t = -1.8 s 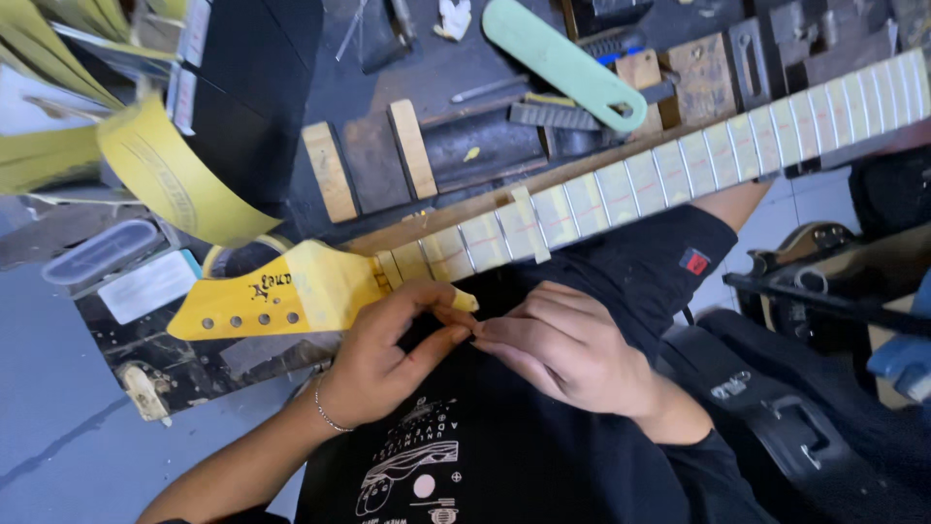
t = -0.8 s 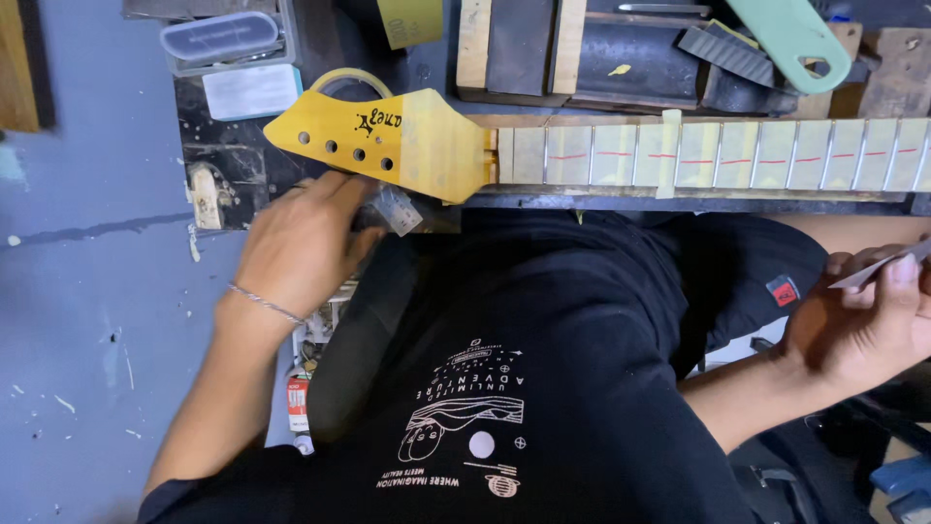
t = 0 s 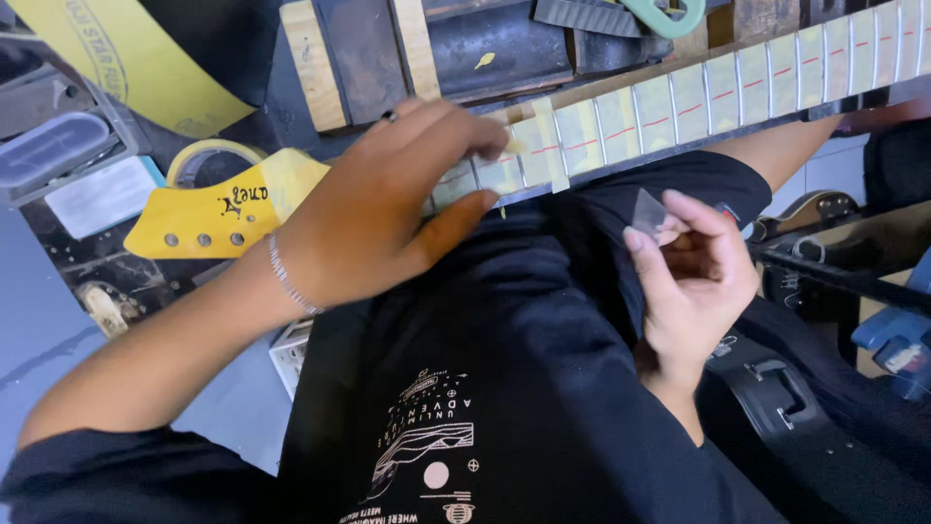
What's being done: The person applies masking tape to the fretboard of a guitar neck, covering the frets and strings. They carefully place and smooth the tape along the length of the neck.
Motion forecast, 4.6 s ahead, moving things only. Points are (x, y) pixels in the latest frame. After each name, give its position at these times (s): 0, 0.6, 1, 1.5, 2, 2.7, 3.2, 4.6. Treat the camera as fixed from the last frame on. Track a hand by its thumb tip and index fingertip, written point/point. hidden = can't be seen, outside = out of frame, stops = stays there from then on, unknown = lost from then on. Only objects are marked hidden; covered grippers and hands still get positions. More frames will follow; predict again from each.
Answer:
small metal blade: (647, 213) (562, 175) (553, 144) (546, 136) (545, 132) (549, 145) (556, 171) (546, 130)
strip of masking tape: (550, 144) (546, 136) (539, 125) (535, 122) (534, 121) (539, 126) (542, 133) (536, 121)
left hand: (488, 195)/(497, 159) (541, 152)/(559, 100) (527, 116)/(555, 69) (533, 134)/(548, 73) (533, 131)/(548, 71) stops
right hand: (628, 230)/(672, 198) (567, 189)/(578, 186) (553, 166)/(564, 166) (541, 160)/(546, 156) (541, 156)/(547, 148) (546, 167)/(555, 159) (552, 193)/(563, 184) (542, 155)/(547, 143)

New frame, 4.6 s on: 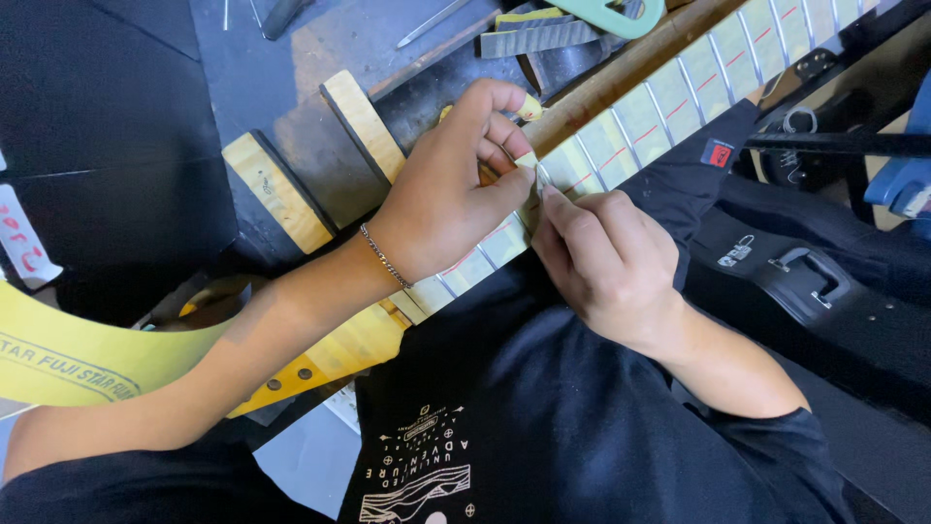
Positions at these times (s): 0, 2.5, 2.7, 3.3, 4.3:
strip of masking tape: (529, 175) (464, 184) stops
red-handled metal file: hidden (688, 136) (688, 136) (638, 169) (696, 115)
left hand: (527, 174)/(524, 118) (495, 190)/(508, 216) (460, 180)/(486, 207) (463, 164)/(469, 165) (418, 122)/(423, 123)

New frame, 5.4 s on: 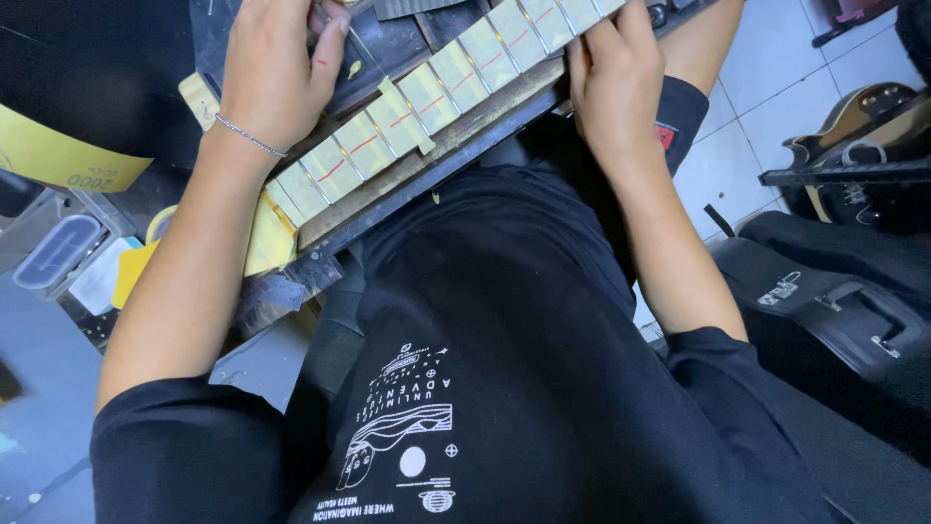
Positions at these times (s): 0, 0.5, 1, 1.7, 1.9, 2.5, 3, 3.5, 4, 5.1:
strip of masking tape: (406, 116) (406, 116) (448, 120) (487, 113) (487, 112) (488, 121) stops
left hand: (333, 23)/(334, 20) outside/(307, 33) (434, 75)/(422, 46) (472, 62)/(448, 31) (470, 60)/(445, 30) (468, 68)/(429, 60) (471, 72)/(422, 66) (465, 62)/(418, 53) (464, 53)/(441, 49) (471, 72)/(448, 41)
right hand: (581, 30)/(586, 35) (555, 81)/(545, 73) (466, 148)/(463, 170) (493, 147)/(484, 164) (496, 147)/(487, 165) (502, 150)/(492, 175) (506, 150)/(493, 176) (501, 150)/(490, 177) (522, 136)/(496, 177) (502, 151)/(486, 178)

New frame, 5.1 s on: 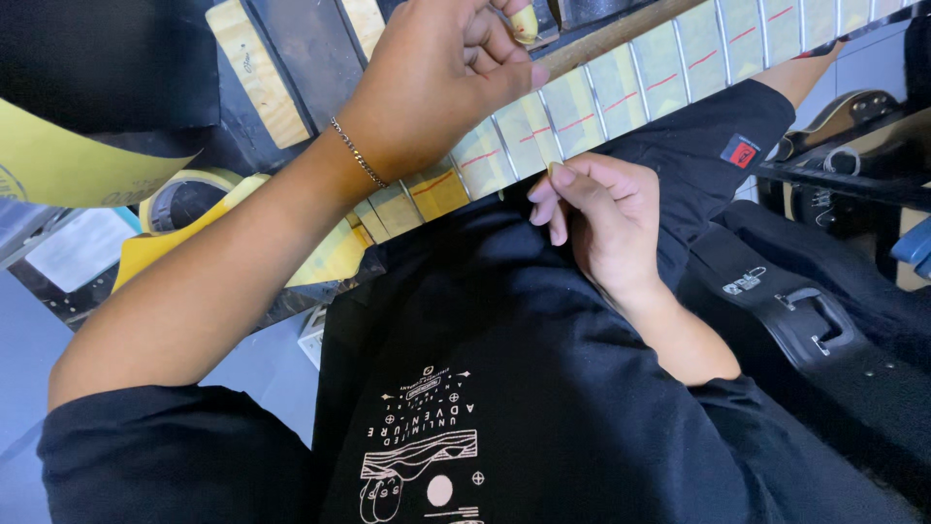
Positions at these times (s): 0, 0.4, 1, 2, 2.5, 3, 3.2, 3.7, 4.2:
left hand: (541, 73)/(523, 33) (543, 70)/(512, 40) (538, 68)/(479, 38) (537, 64)/outside (537, 66)/(519, 19) (526, 90)/(516, 50) (529, 93)/(520, 35) (524, 112)/(537, 23) (527, 113)/(546, 27)

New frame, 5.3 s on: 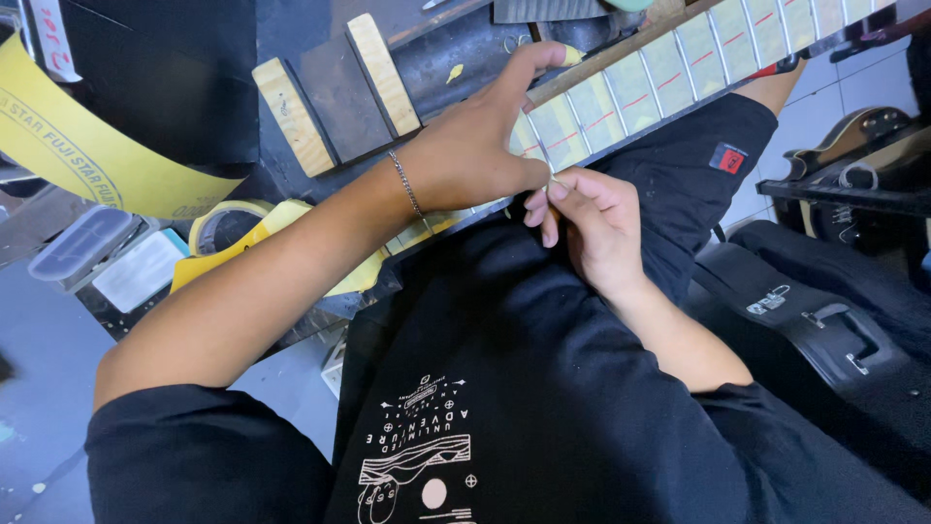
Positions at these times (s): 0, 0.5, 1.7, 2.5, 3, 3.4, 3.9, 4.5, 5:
strip of masking tape: (531, 147) (531, 146) (527, 144) (514, 148) (506, 151) stops
left hand: (536, 184)/(562, 64) (543, 188)/(568, 72) (526, 96)/(523, 72) (558, 175)/(551, 87) (569, 143)/(544, 60) (559, 164)/(551, 80) (551, 180)/(555, 55) (521, 125)/(516, 78) (487, 149)/(495, 110)
right hand: (552, 185)/(532, 203) (560, 181)/(534, 209) (545, 179)/(532, 193) (562, 182)/(554, 200) (517, 219)/(543, 208) (499, 221)/(517, 224) (504, 248)/(491, 237) (539, 243)/(528, 235) (540, 235)/(521, 215)

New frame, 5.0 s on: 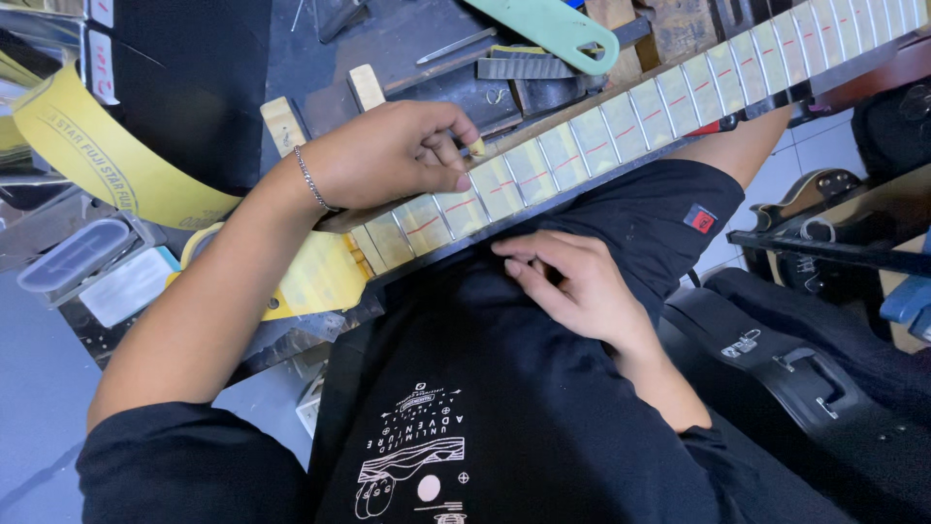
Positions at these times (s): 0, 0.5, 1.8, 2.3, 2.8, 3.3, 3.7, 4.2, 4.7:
left hand: (469, 185)/(477, 153) (436, 196)/(446, 165) (424, 208)/(440, 172) (401, 197)/(419, 178) (392, 190)/(402, 170) (398, 201)/(409, 173) (393, 192)/(385, 173) (394, 203)/(382, 178) (395, 292)/(392, 283)
right hand: (515, 263)/(498, 244) (516, 251)/(502, 237) (508, 258)/(494, 249) (510, 260)/(495, 251) (508, 262)/(493, 252) (507, 263)/(492, 253) (508, 264)/(493, 254) (498, 266)/(484, 258) (430, 272)/(423, 261)

